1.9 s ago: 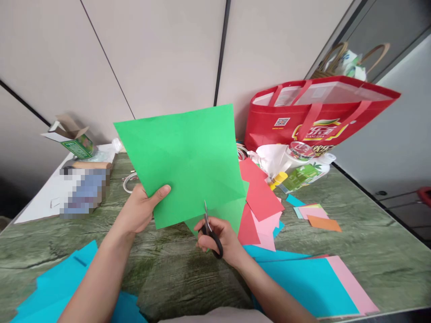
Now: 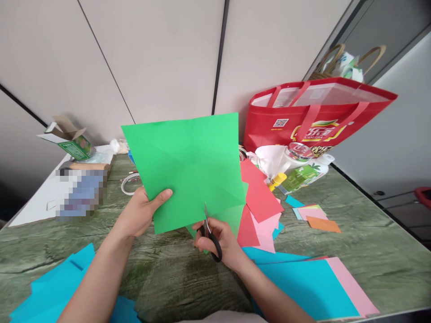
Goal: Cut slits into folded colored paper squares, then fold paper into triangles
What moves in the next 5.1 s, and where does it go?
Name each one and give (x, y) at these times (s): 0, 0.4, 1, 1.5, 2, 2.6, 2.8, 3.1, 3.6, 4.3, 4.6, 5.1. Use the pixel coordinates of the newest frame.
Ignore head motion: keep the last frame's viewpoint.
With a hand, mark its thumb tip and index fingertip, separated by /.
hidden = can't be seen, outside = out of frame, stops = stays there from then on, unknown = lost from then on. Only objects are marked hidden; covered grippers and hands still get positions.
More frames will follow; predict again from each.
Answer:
creased green paper sheet: (190, 172) (190, 172) (195, 175) (195, 176) (195, 175) (199, 179) (199, 179) (199, 179) (204, 183) stops
left hand: (173, 189)/(176, 179) (173, 189)/(175, 180) (177, 193)/(177, 178) (177, 192)/(176, 177) (176, 192)/(177, 179) (180, 195)/(183, 182) (180, 194)/(183, 182) (180, 195)/(183, 183) (183, 198)/(187, 188) stops
right hand: (198, 243)/(195, 231) (198, 241)/(196, 233) (199, 242)/(201, 235) (200, 240)/(205, 239) (199, 239)/(201, 236) (200, 239)/(201, 234) (200, 238)/(202, 235) (199, 236)/(203, 236) (199, 238)/(196, 224) (196, 235)/(198, 222) (197, 233)/(202, 234) (197, 234)/(197, 218)

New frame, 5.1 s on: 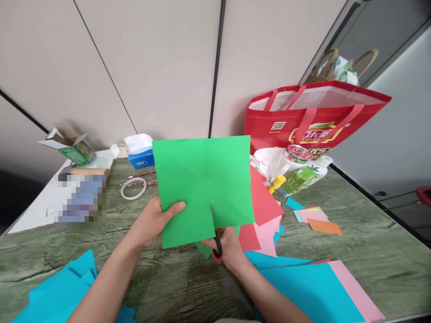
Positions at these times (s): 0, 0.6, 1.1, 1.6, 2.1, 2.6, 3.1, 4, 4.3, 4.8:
creased green paper sheet: (205, 188) (204, 188) (204, 188) (184, 177) (194, 183) (209, 194) stops
left hand: (185, 203)/(189, 193) (185, 203)/(188, 194) (185, 203)/(188, 194) (168, 194)/(169, 184) (176, 199)/(178, 188) (191, 208)/(194, 198) (192, 208)/(195, 201) stops
right hand: (196, 239)/(197, 222) (196, 239)/(203, 232) (198, 237)/(204, 241) (203, 248)/(200, 222) (200, 247)/(197, 210) (203, 238)/(201, 217) (202, 238)/(201, 216) (203, 232)/(202, 219) (203, 231)/(203, 222) (203, 229)/(203, 224)

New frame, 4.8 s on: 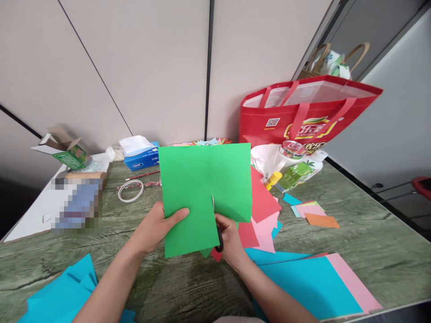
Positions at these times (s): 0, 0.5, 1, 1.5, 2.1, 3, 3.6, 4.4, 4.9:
creased green paper sheet: (205, 195) (201, 197) (202, 204) (201, 203) (201, 204) (204, 207) stops
black-handled scissors: (218, 229) (214, 230) (213, 221) (212, 218) (213, 219) (216, 219) (216, 220) (216, 222) (216, 224)
left hand: (189, 210)/(193, 201) (181, 204)/(184, 197) (183, 208)/(186, 201) (184, 208)/(187, 201) (185, 209)/(188, 203) (189, 212)/(193, 205) stops
right hand: (200, 229)/(200, 224) (196, 235)/(198, 226) (195, 238)/(198, 221) (198, 235)/(198, 225) (198, 235)/(198, 226) (200, 231)/(201, 221) stops

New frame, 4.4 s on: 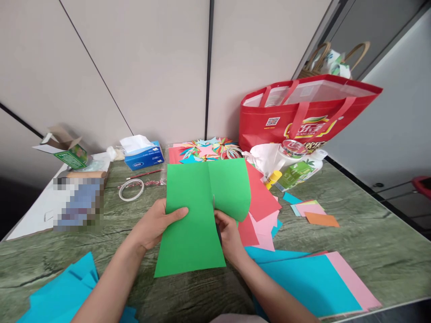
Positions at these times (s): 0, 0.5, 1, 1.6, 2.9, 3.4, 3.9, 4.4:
creased green paper sheet: (205, 208) (204, 208) (203, 208) (203, 210) (199, 221) (199, 222) (199, 225) (200, 226)
right hand: (200, 230)/(201, 218) (200, 230)/(200, 220) (200, 231)/(201, 221) (201, 228)/(201, 224) (196, 237)/(194, 218) stops

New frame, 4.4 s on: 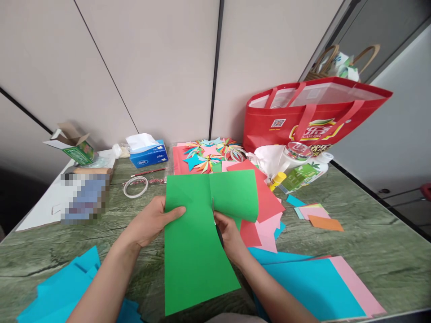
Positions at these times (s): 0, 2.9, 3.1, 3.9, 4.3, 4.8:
creased green paper sheet: (204, 223) (204, 202) (204, 181) (206, 173) (199, 174) (202, 177)
black-handled scissors: (215, 221) hidden (261, 258) (246, 191) (246, 194) (245, 199)
left hand: (190, 210)/(194, 203) (197, 179)/(194, 179) (180, 158)/(178, 162) (181, 188)/(186, 178) (181, 190)/(182, 179) (188, 190)/(188, 181)

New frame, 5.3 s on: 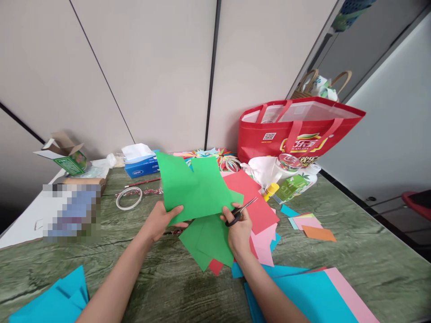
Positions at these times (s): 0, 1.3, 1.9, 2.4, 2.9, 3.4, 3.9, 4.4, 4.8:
creased green paper sheet: (195, 188) (180, 185) (171, 186) (173, 174) (192, 191) (202, 197) (189, 175) (197, 178) (202, 180)
black-handled scissors: (240, 212) (225, 227) (207, 240) (210, 240) (239, 216) (242, 210) (237, 215) (209, 241) (212, 240)
left hand: (189, 207)/(189, 201) (178, 198)/(172, 206) (178, 197)/(173, 201) (177, 203)/(176, 203) (179, 217)/(182, 219) (180, 212)/(178, 218) (175, 202)/(171, 202) (184, 208)/(181, 211) (187, 209)/(187, 216)
right hand: (225, 207)/(233, 205) (210, 225)/(212, 221) (195, 251)/(191, 235) (199, 249)/(197, 237) (225, 213)/(227, 205) (227, 210)/(234, 210) (227, 211)/(226, 207) (197, 254)/(196, 240) (200, 250)/(197, 236)

